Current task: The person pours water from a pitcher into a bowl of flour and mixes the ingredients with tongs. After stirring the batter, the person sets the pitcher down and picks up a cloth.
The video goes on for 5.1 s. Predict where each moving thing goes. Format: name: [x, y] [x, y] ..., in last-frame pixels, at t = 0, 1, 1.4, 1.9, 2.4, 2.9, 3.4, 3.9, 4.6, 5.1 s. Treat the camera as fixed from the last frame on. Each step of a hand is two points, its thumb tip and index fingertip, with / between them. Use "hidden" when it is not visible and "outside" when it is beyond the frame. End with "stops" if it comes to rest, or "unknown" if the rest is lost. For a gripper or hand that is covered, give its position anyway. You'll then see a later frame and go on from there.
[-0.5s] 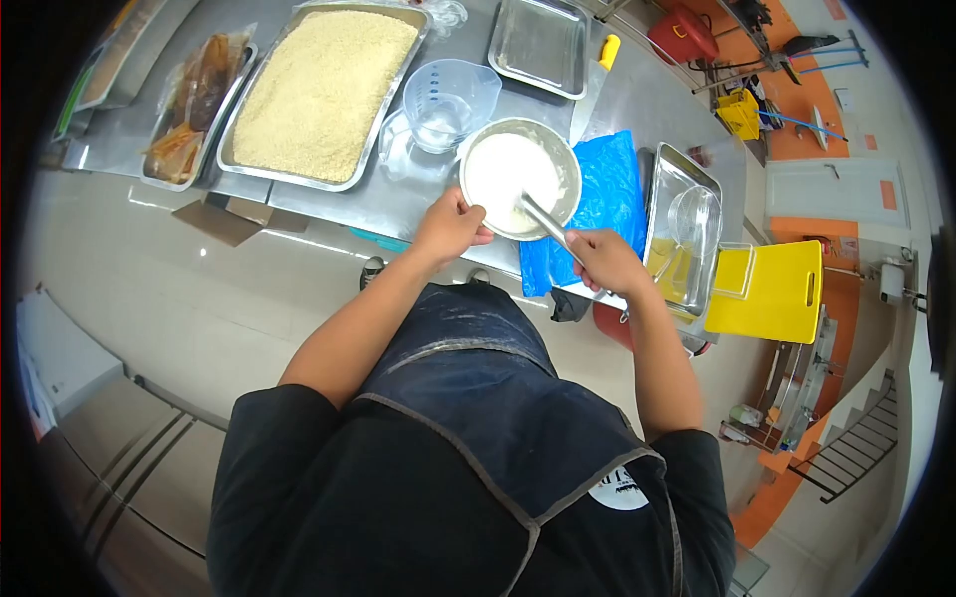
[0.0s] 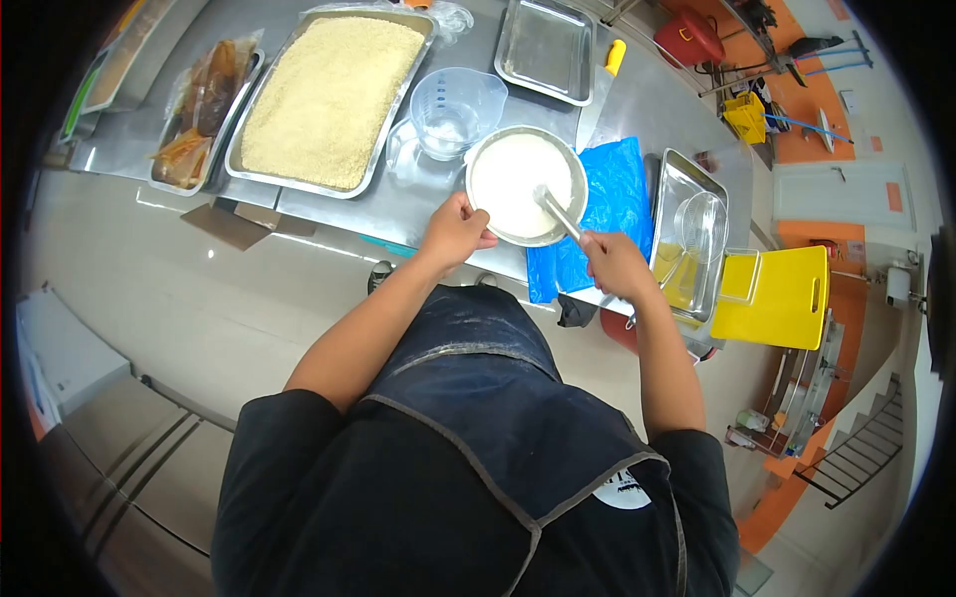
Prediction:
metal tongs: [566, 222] [571, 231] [566, 228] [574, 227] [590, 211] [601, 221] [556, 242] [566, 243] [564, 213] [576, 226]
right hand: [583, 237]/[587, 262] [595, 249]/[597, 265] [588, 244]/[578, 259] [594, 244]/[594, 256] [614, 237]/[616, 246] [627, 230]/[640, 240] [573, 240]/[565, 262] [581, 248]/[584, 280] [580, 238]/[586, 235] [596, 249]/[602, 236]

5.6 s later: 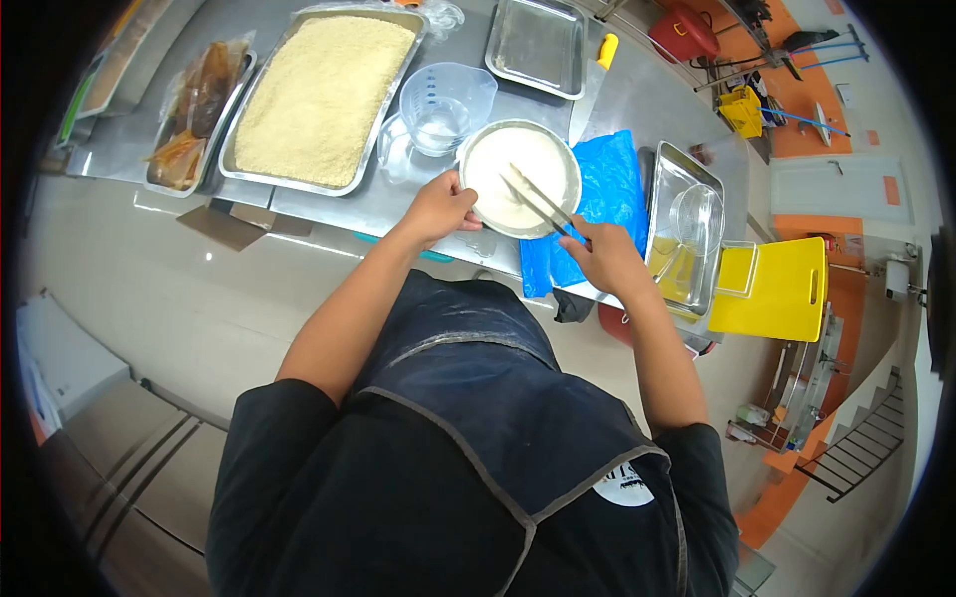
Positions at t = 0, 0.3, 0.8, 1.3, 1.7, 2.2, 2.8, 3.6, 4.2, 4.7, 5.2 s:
metal bowl of batter: [520, 179] [520, 179] [519, 180] [518, 179] [518, 180] [518, 177] [521, 174] [535, 154] stops
metal tongs: [544, 207] [551, 212] [578, 206] [545, 230] [564, 201] [562, 204] [554, 198] [581, 197] stops
orange cloth: hidden outside outside outside outside outside outside outside outside [681, 9] [465, 239]
left hand: [474, 195]/[467, 199] [474, 195]/[468, 198] [474, 196]/[467, 200] [473, 197]/[467, 201] [473, 195]/[465, 199] [471, 191]/[466, 194] [474, 190]/[472, 191] [353, 255]/[355, 250] [246, 366]/[248, 368] [257, 282]/[256, 274] [451, 241]/[461, 217]
right hand: [568, 242]/[576, 221] [570, 242]/[574, 234] [607, 242]/[613, 233] [562, 235]/[553, 255] [580, 228]/[586, 219] [587, 237]/[597, 223] [580, 236]/[589, 212] [377, 108]/[356, 81] outside outside [466, 230]/[468, 202]

